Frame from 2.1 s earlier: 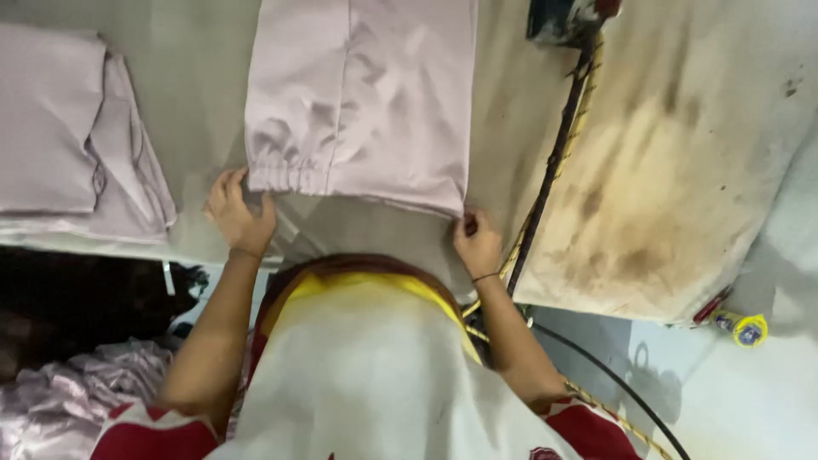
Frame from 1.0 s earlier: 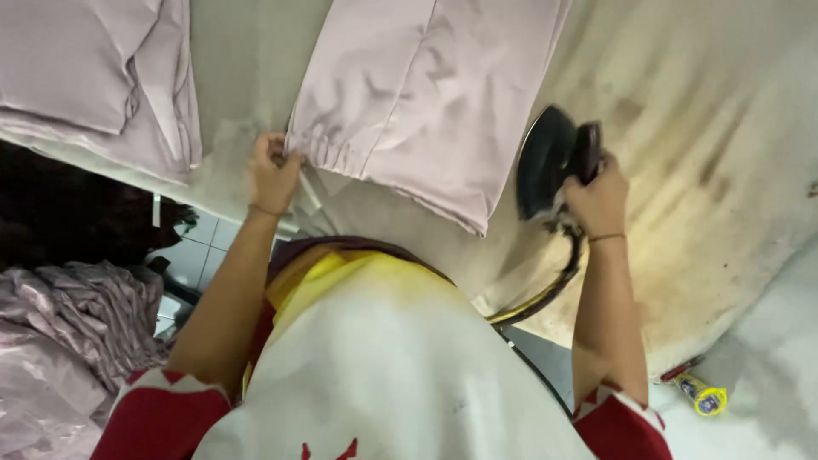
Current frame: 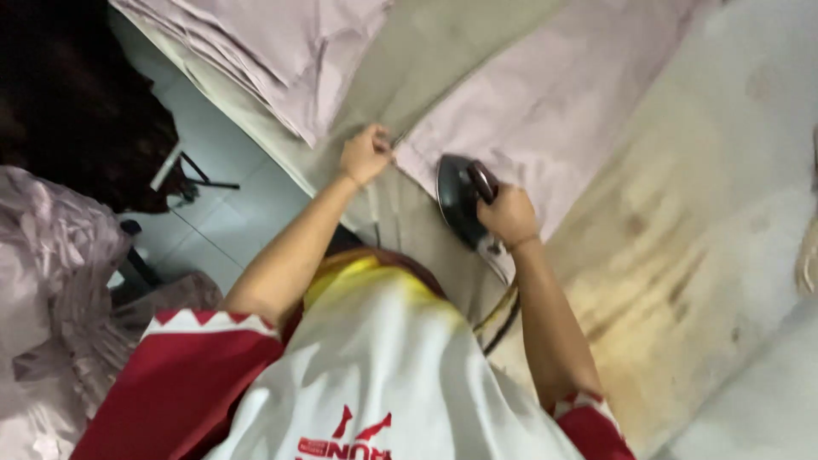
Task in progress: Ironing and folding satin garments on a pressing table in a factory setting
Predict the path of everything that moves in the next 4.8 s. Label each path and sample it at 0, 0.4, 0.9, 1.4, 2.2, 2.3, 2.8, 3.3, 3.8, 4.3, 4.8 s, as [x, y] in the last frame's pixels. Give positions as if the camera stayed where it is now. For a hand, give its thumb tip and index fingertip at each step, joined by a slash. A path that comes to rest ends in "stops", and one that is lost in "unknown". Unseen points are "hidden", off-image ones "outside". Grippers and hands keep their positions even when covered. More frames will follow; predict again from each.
black steam iron: [467, 198] [414, 156] [493, 130] [598, 94] [521, 180] [519, 198] [584, 313] [601, 340] stops
pink satin trousers: [543, 121] [557, 115] [576, 73] [539, 89] [550, 96] [557, 96] [539, 122] [532, 140] [566, 99] [601, 58] [577, 78]
left hand: [391, 151]/[387, 135] [364, 118]/[365, 105] [408, 162]/[416, 161] [426, 150]/[420, 152] [423, 160]/[427, 156] [424, 155]/[428, 150] [402, 153]/[396, 134] [380, 154]/[387, 142] [469, 51]/[454, 22] [469, 39]/[459, 11] [463, 52]/[456, 18]
right hand: [482, 200]/[490, 201] [421, 149]/[436, 151] [520, 111]/[523, 121] [632, 61]/[622, 70] [569, 156]/[574, 163] [562, 183]/[589, 187] [626, 304]/[675, 327] [511, 279]/[522, 278] [623, 116]/[621, 119] outside [635, 81]/[638, 49]

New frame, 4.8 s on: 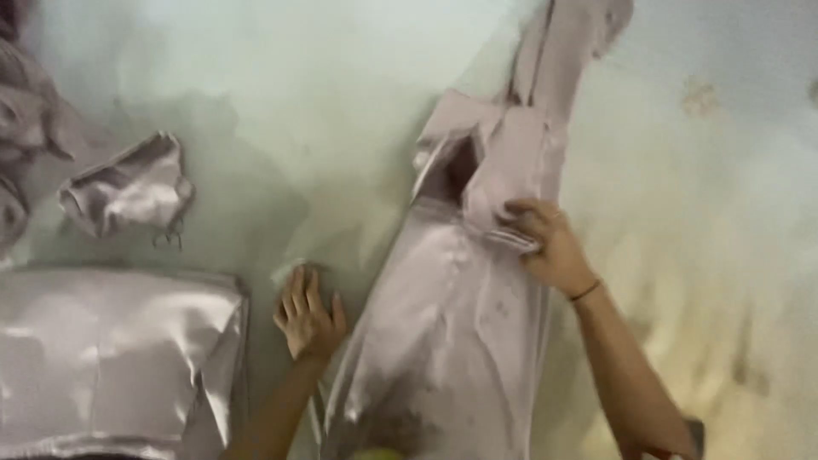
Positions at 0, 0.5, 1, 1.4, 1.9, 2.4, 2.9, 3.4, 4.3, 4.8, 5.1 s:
pink satin trousers: [460, 275] [454, 312] [470, 376] [449, 385] [450, 373] [459, 364] [457, 317] [475, 289] [469, 261] [469, 269] [481, 302]
left hand: [338, 297]/[313, 273] [404, 299]/[392, 263] [386, 347]/[400, 335] [365, 430]/[367, 421] [360, 448]/[357, 437] [386, 316]/[372, 295] [456, 206]/[454, 190] [462, 185]/[462, 167] [419, 121]/[397, 92] [423, 94]/[421, 84] [465, 19]/[482, 2]
right hand: [523, 251]/[507, 216] [475, 310]/[479, 280] [578, 415]/[573, 405] outside/[522, 449] outside [563, 334]/[563, 328] [543, 224]/[548, 225] [568, 195]/[573, 204] [508, 185]/[504, 166] [531, 95]/[530, 88] [742, 60]/[731, 35]

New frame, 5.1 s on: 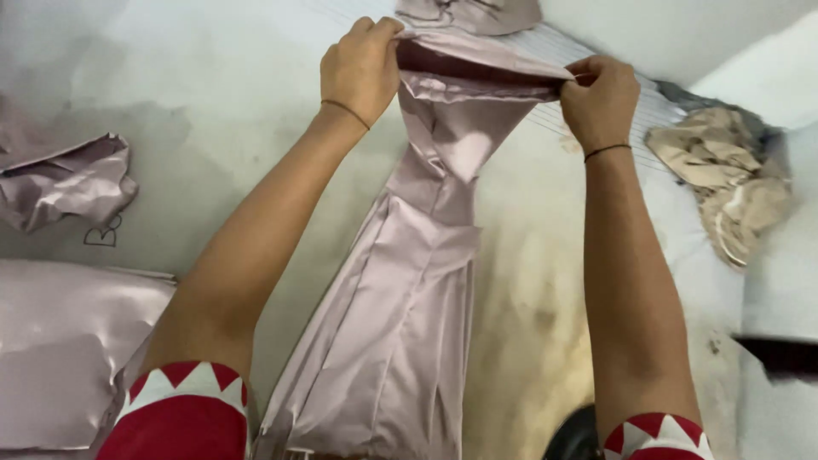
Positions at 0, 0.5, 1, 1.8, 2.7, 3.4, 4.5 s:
black steam iron: [575, 434] [575, 434] [575, 434] [575, 434] [575, 434] [583, 442] [402, 410]
pink satin trousers: [409, 268] [409, 324] [402, 333] [382, 389] [387, 364] [388, 373] [394, 329]
left hand: [387, 45]/[399, 36] [453, 107]/[442, 118] [454, 81]/[435, 93] [385, 264]/[391, 258] [291, 430]/[288, 427] [283, 454]/[279, 440] [292, 429]/[288, 426]
right hand: [572, 89]/[564, 74] [647, 137]/[630, 111] [582, 137]/[580, 113] [604, 312]/[604, 297] outside [599, 439]/[652, 457] [397, 438]/[405, 401]

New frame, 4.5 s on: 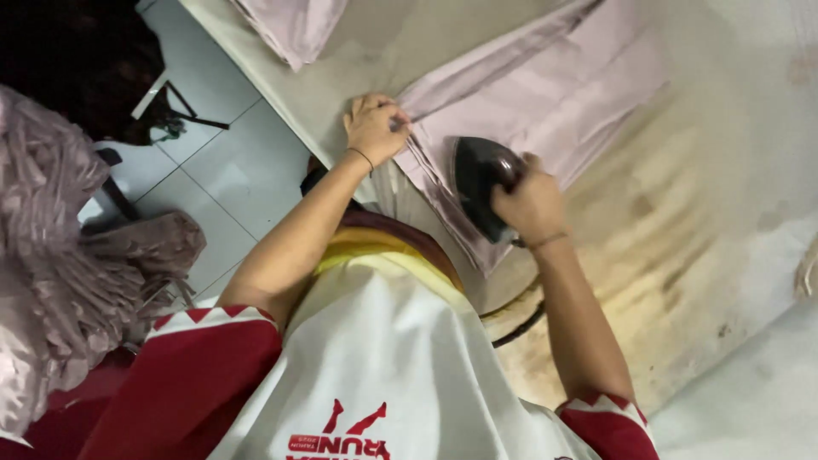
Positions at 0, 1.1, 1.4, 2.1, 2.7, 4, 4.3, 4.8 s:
black steam iron: [488, 185] [489, 214] [489, 214] [605, 140] [638, 75] [636, 141] [670, 181] [682, 191]
pink satin trousers: [530, 115] [515, 120] [515, 120] [515, 120] [515, 120] [515, 120] [511, 127] [494, 141]
left hand: [409, 128]/[404, 124] [379, 112]/[380, 110] [382, 107]/[379, 99] [442, 177]/[457, 171] [437, 175]/[454, 166] [513, 32]/[527, 22] outside outside
right hand: [502, 183]/[528, 161] [490, 223]/[515, 196] [498, 218]/[528, 187] [634, 113]/[641, 143] [671, 49]/[697, 66] [686, 104]/[703, 125] [723, 116]/[775, 109] [665, 84]/[662, 82]

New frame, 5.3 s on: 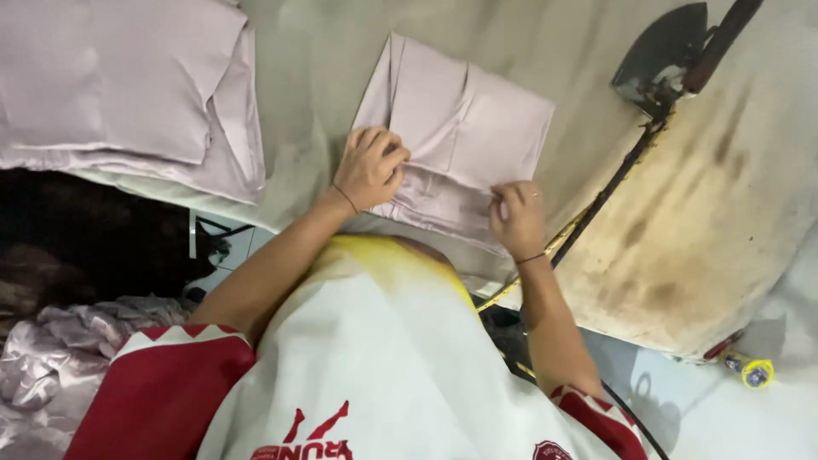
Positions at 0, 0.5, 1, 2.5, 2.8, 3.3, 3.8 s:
pink satin trousers: [454, 141] [442, 150] [441, 164] [448, 140] [449, 146] [446, 147] [344, 196]
left hand: [398, 167]/[405, 159] [391, 217]/[395, 201] [428, 77]/[441, 50] [399, 204]/[397, 196] [390, 182]/[357, 162] [385, 180]/[370, 170] [229, 189]/[220, 173]
right hand: [498, 199]/[494, 188] [475, 240]/[474, 228] [530, 125]/[535, 107] [478, 217]/[504, 205] [493, 214]/[539, 217] [477, 216]/[498, 207] [407, 172]/[422, 167]

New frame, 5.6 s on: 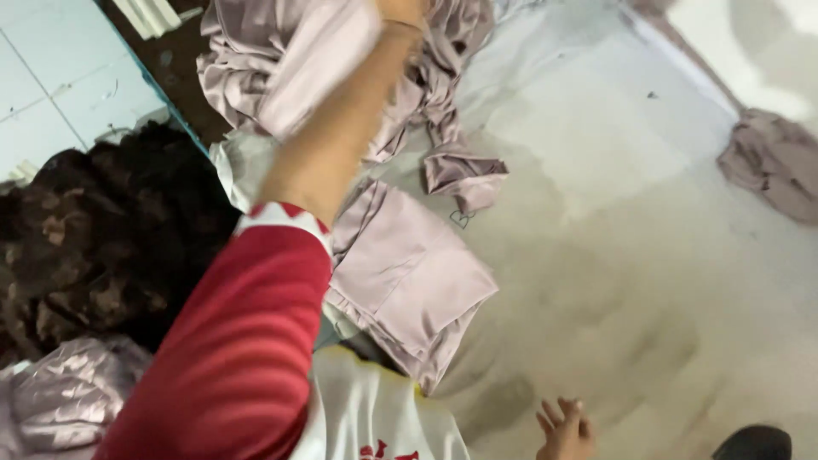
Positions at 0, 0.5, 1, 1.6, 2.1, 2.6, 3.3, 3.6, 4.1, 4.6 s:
black steam iron: [757, 445] [757, 445] [757, 445] [757, 445] [757, 445] [757, 445] [757, 445] [757, 445] [776, 446] outside
pink satin trousers: hidden [483, 299] outside outside outside outside [585, 445] outside [581, 443] [577, 436]

